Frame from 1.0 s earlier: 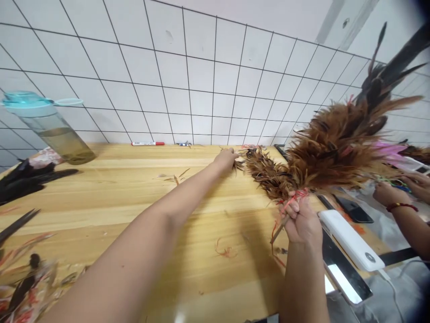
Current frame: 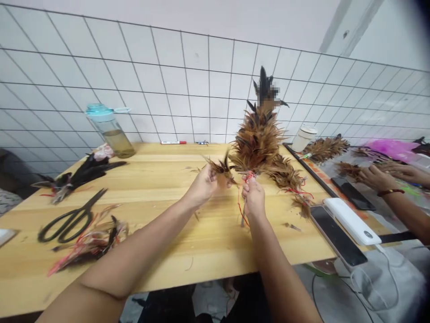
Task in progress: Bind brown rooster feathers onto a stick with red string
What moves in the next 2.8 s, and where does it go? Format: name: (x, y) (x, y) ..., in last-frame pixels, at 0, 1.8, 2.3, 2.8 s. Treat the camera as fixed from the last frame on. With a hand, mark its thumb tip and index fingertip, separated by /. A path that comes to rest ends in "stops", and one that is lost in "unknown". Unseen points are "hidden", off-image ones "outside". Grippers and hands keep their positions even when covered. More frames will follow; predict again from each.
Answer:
brown and black feather duster on a stick: (258, 136) (164, 137) (191, 132) (164, 146)
small tuft of brown feathers: (222, 169) (186, 178) (190, 179) (181, 186)
red binding string: (247, 179) (188, 214) (200, 188) (198, 187)
left hand: (233, 176)/(226, 171) (190, 186)/(181, 180) (203, 194)/(203, 190) (198, 189)/(200, 184)
right hand: (250, 174)/(245, 178) (189, 186)/(191, 195) (203, 180)/(208, 190) (202, 188)/(202, 185)

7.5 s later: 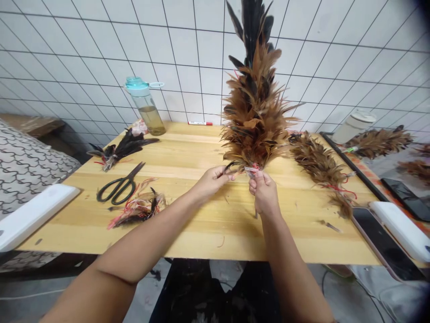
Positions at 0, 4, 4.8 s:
brown and black feather duster on a stick: (256, 109) (249, 114) (246, 114)
red binding string: (254, 169) (264, 171) (268, 178)
left hand: (236, 177)/(234, 179) (263, 170)/(265, 173) (264, 174)/(265, 177)
right hand: (255, 167)/(253, 177) (268, 174)/(262, 182) (278, 176)/(267, 191)

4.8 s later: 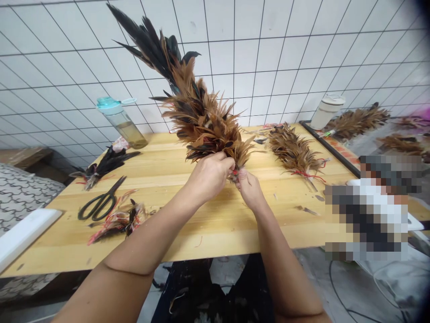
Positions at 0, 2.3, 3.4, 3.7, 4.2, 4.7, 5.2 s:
brown and black feather duster on a stick: (200, 115) (253, 109) (256, 123) (260, 122) (248, 106) (234, 110) (189, 169)
red binding string: (234, 171) (248, 171) (250, 171) (252, 173) (248, 177) (242, 167) (232, 186)
right hand: (242, 168)/(238, 184) (249, 163)/(250, 179) (253, 164)/(252, 180) (253, 165)/(251, 181) (246, 168)/(246, 185) (245, 165)/(242, 174) (244, 184)/(247, 186)

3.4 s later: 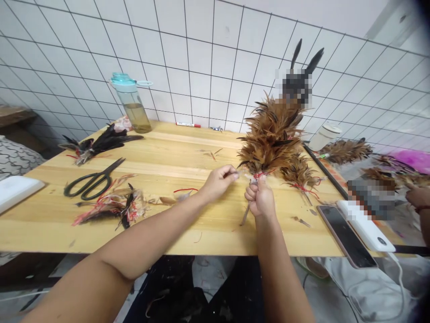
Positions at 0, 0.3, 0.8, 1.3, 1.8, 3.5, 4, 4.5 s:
brown and black feather duster on a stick: (273, 133) (279, 132) (272, 115) (257, 116) (199, 164) (188, 177) (259, 123) (222, 136)
red binding string: (258, 176) (261, 177) (257, 181) (252, 171) (239, 187) hidden (260, 183) hidden
left hand: (238, 175)/(235, 178) (225, 169)/(229, 159) (239, 177)/(242, 182) (241, 169)/(240, 179) (239, 178)/(237, 183) unknown
right hand: (262, 170)/(258, 185) (263, 171)/(259, 185) (256, 173)/(255, 188) (255, 169)/(249, 177) (250, 188)/(251, 190) (258, 211)/(257, 225) (269, 181)/(260, 187) (255, 185)/(251, 184)

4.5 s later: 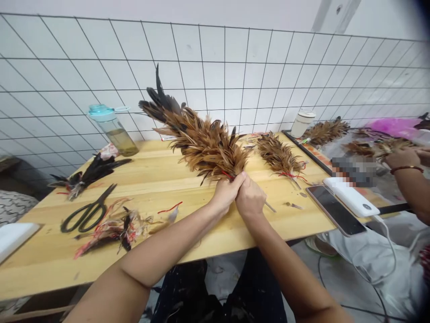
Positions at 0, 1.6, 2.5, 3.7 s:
brown and black feather duster on a stick: (202, 144) (214, 135) (225, 138) (243, 128)
red binding string: hidden (226, 180) (230, 178) (235, 176)
left hand: (246, 173)/(246, 177) (231, 173)/(228, 181) (229, 178)/(227, 183) (227, 182)/(226, 186)
right hand: (242, 181)/(239, 181) (226, 177)/(226, 188) (232, 175)/(233, 183) (243, 171)/(242, 177)

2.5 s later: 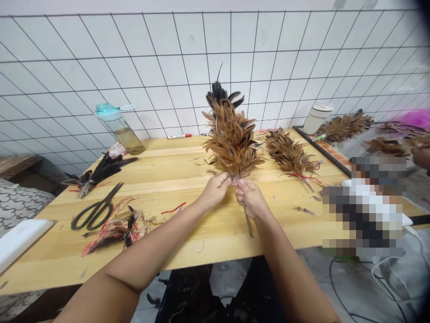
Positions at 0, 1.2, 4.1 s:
brown and black feather duster on a stick: (230, 136) (250, 126) (239, 141)
red binding string: (235, 180) (240, 178) (308, 164)
left hand: (234, 179)/(232, 185) (232, 184)/(230, 188) (312, 165)/(315, 160)
right hand: (238, 177)/(238, 186) (249, 172)/(248, 179) (238, 180)/(230, 181)

